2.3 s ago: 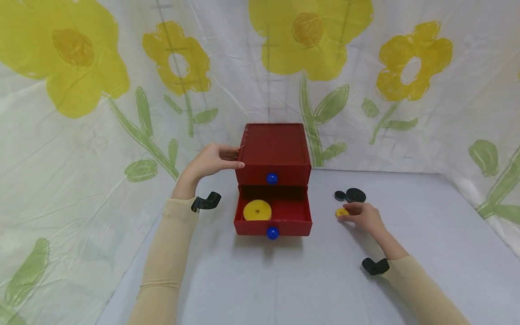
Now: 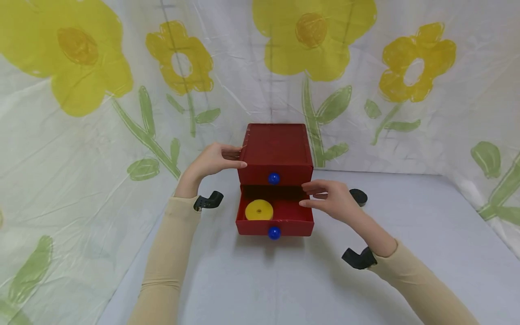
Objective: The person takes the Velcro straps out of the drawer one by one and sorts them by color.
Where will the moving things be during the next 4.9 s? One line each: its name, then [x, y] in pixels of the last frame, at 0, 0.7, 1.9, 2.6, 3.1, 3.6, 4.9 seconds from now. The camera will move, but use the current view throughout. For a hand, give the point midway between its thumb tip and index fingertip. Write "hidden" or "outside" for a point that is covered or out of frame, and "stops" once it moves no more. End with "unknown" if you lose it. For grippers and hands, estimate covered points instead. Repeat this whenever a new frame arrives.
large yellow Velcro roll: [259, 211] [259, 211] [259, 211] [258, 210] [259, 211] [262, 210] [283, 204]
right hand: [298, 195] [273, 201] [257, 206] [257, 209] [257, 210] [260, 209] [281, 203]

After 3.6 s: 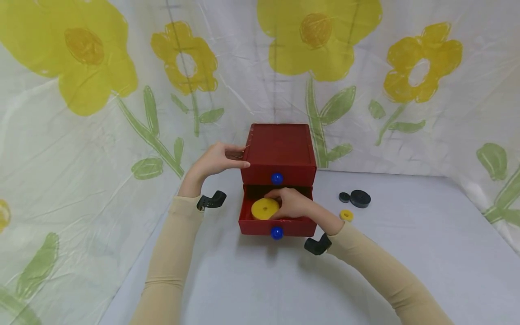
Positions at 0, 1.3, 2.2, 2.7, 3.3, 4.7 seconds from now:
large yellow Velcro roll: [265, 209] [286, 204] [309, 201] [324, 198] [338, 200] [362, 208]
right hand: [263, 209] [284, 203] [306, 199] [321, 197] [337, 199] [361, 208]

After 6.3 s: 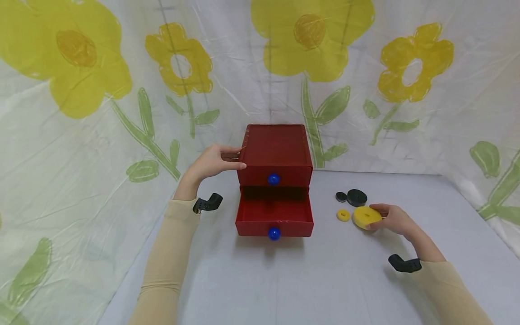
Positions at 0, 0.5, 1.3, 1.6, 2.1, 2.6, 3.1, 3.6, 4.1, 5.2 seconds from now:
right hand: [364, 217] [362, 216] [361, 218] [360, 218] [362, 212] [353, 202] [329, 206] [305, 220] [291, 227] [273, 243]

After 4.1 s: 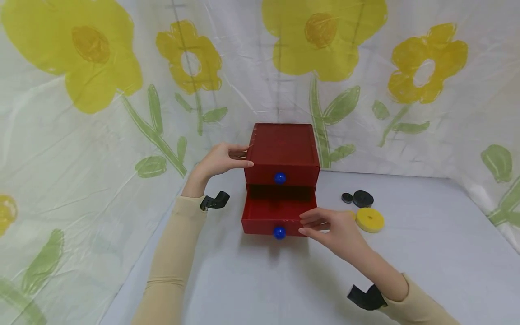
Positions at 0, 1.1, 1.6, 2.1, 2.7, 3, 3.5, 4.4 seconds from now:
red drawer with blue knob: [279, 221] [280, 220] [279, 217] [281, 209] [280, 198] [280, 196] stops
right hand: [297, 226] [279, 241] [277, 236] [278, 227] [277, 211] [277, 206] [278, 202] [279, 213]

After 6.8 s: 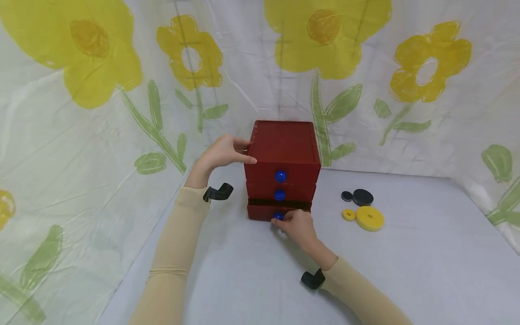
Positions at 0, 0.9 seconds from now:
right hand: [274, 225] [273, 237]

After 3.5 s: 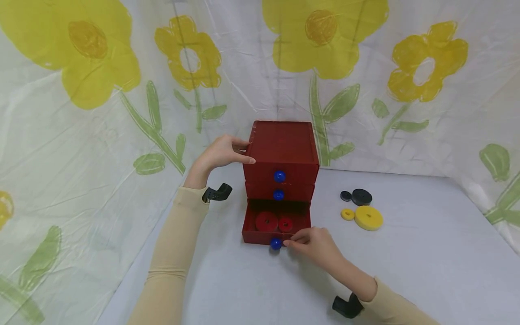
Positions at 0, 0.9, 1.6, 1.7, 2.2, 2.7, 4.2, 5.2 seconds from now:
small red Velcro roll: [285, 224] [285, 224] [285, 224] [285, 224] [285, 224] [285, 223] [286, 222] [299, 221]
right hand: [284, 244] [296, 218] [282, 219] [281, 220] [281, 222] [280, 223] [282, 223] [295, 221]

